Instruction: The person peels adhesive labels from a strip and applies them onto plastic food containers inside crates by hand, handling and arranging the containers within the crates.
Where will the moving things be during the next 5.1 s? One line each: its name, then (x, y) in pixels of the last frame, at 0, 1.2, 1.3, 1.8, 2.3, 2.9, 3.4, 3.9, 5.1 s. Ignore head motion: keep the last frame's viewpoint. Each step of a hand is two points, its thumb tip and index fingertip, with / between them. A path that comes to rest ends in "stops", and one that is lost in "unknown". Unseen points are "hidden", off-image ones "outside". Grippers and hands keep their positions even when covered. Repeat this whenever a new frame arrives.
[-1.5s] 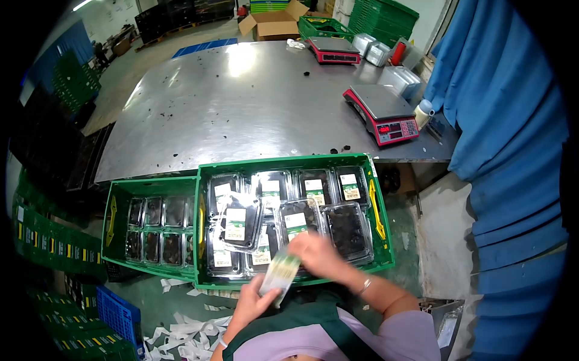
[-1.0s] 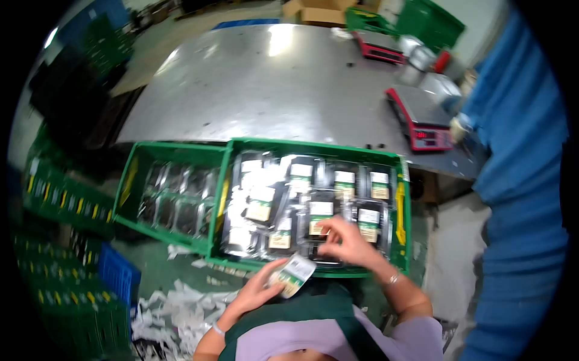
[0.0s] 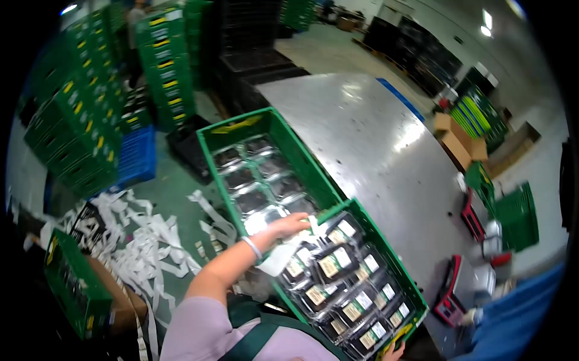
strip of adhesive labels: (288, 250) (156, 219) (133, 206) (69, 190) (80, 150) (83, 135) (84, 142) (101, 131) (125, 110)
green crate of labeled containers: (348, 284) (266, 229) (233, 214) (143, 161) (135, 124) (119, 106) (113, 121) (119, 115) (130, 93)
left hand: (311, 227)/(311, 223) (147, 197)/(156, 192) (128, 191)/(137, 187) (64, 181)/(68, 176) (77, 146)/(79, 144) (80, 132)/(80, 135) (85, 139)/(85, 143) (108, 123)/(110, 130) (123, 111)/(122, 114)
right hand: (394, 343)/(403, 341) (385, 288)/(402, 274) (366, 268)/(381, 259) (221, 128)/(224, 128) (178, 74)/(182, 74) (141, 58)/(145, 58) (124, 83)/(130, 81) (124, 94)/(129, 94) (123, 104)/(126, 103)

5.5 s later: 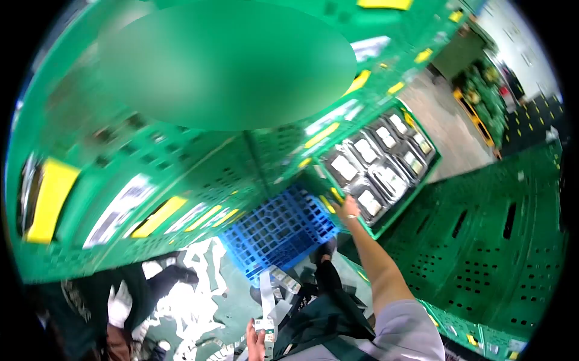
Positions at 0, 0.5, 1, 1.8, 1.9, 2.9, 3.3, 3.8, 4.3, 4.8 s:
strip of adhesive labels: (266, 325) (190, 360) outside outside outside outside outside outside outside outside
left hand: (264, 332)/(258, 322) outside/(192, 360) outside outside outside outside outside outside outside outside
right hand: (332, 206)/(345, 200) (280, 351)/(272, 337) outside outside outside outside outside outside outside outside

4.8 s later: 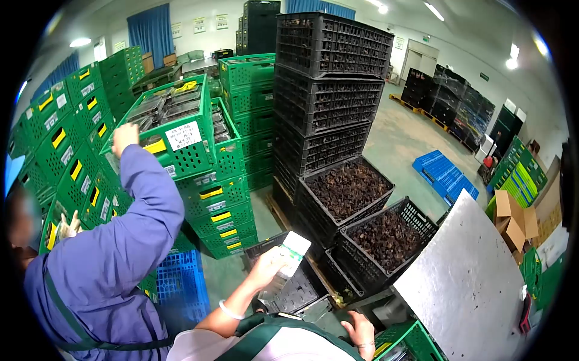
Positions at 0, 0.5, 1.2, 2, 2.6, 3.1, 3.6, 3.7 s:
strip of adhesive labels: (289, 256) (330, 261) (333, 267) (334, 265) (303, 232) (157, 180) (117, 196) (117, 196)
left hand: (287, 259)/(290, 257) (327, 264)/(327, 264) (328, 271)/(328, 270) (328, 268)/(328, 268) (301, 234)/(303, 233) (155, 181)/(155, 178) (115, 195)/(117, 196) (114, 195)/(117, 195)
right hand: (342, 324)/(351, 314) (347, 337)/(357, 328) (349, 340)/(357, 333) (349, 338)/(357, 331) (347, 329)/(355, 318) (249, 217)/(250, 213) (202, 148)/(199, 151) (202, 148)/(198, 151)

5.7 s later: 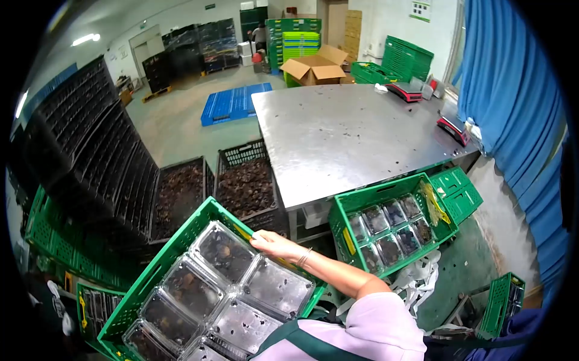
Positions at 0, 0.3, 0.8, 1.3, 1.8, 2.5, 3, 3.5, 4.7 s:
strip of adhesive labels: hidden hidden hidden outside (414, 254) (480, 183) (469, 190) hidden (487, 208)
green crate of clear containers: hidden (231, 296) (284, 309) (392, 281) (441, 235) (481, 189) (470, 188) hidden (456, 186)

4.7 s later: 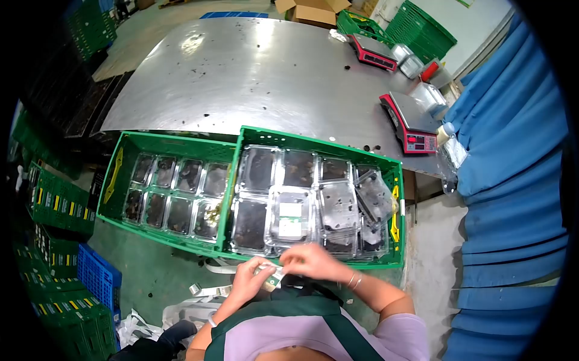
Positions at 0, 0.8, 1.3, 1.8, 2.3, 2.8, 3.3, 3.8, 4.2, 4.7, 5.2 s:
strip of adhesive labels: (270, 275) (308, 260) (278, 276) (154, 286) (42, 297) (117, 252) (111, 234) (107, 217) (104, 231) (118, 227) (134, 213)
clear plastic food container: (375, 196) (375, 196) (363, 208) (373, 195) stops
white and green label: hidden hidden hidden (156, 189) (179, 161) (185, 170) (190, 176) stops
left hand: (270, 270)/(272, 268) (306, 256)/(306, 250) (273, 281)/(275, 267) (142, 298)/(143, 291) (53, 302)/(49, 299) (116, 250)/(118, 243) (110, 231)/(113, 229) (109, 217)/(110, 217) (101, 235)/(105, 228) (120, 220)/(123, 214) (135, 211)/(139, 207)
right hand: (288, 260)/(288, 250) (324, 241)/(321, 237) (346, 194)/(343, 173) (159, 184)/(166, 186) (180, 157)/(188, 151) (172, 182)/(171, 169) (158, 171)/(160, 161) (108, 202)/(114, 203) (137, 173)/(139, 162) (131, 184)/(135, 188) (151, 184)/(156, 186)

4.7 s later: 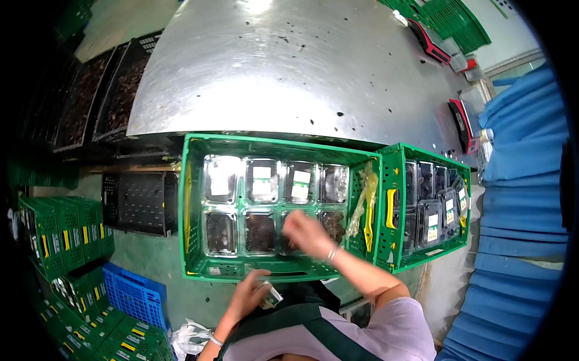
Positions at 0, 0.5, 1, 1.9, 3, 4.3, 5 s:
strip of adhesive labels: (270, 294) (288, 267) (259, 310) (212, 348) (236, 326) (259, 310) (260, 300)
crumpled yellowish plastic bag: (364, 197) (364, 197) (360, 207) (196, 245) (155, 200) stops
white and green label: hidden (298, 236) (335, 187) stops
left hand: (266, 285)/(265, 273) (290, 265)/(287, 255) (261, 318)/(262, 309) (211, 349)/(201, 339) (230, 325)/(229, 317) (259, 315)/(253, 303) (256, 300)/(254, 286)
right hand: (281, 234)/(285, 237) (307, 224)/(311, 223) (358, 202)/(352, 179) (170, 265)/(176, 261) (226, 278)/(222, 266) (274, 285)/(279, 280) (287, 255)/(290, 245)

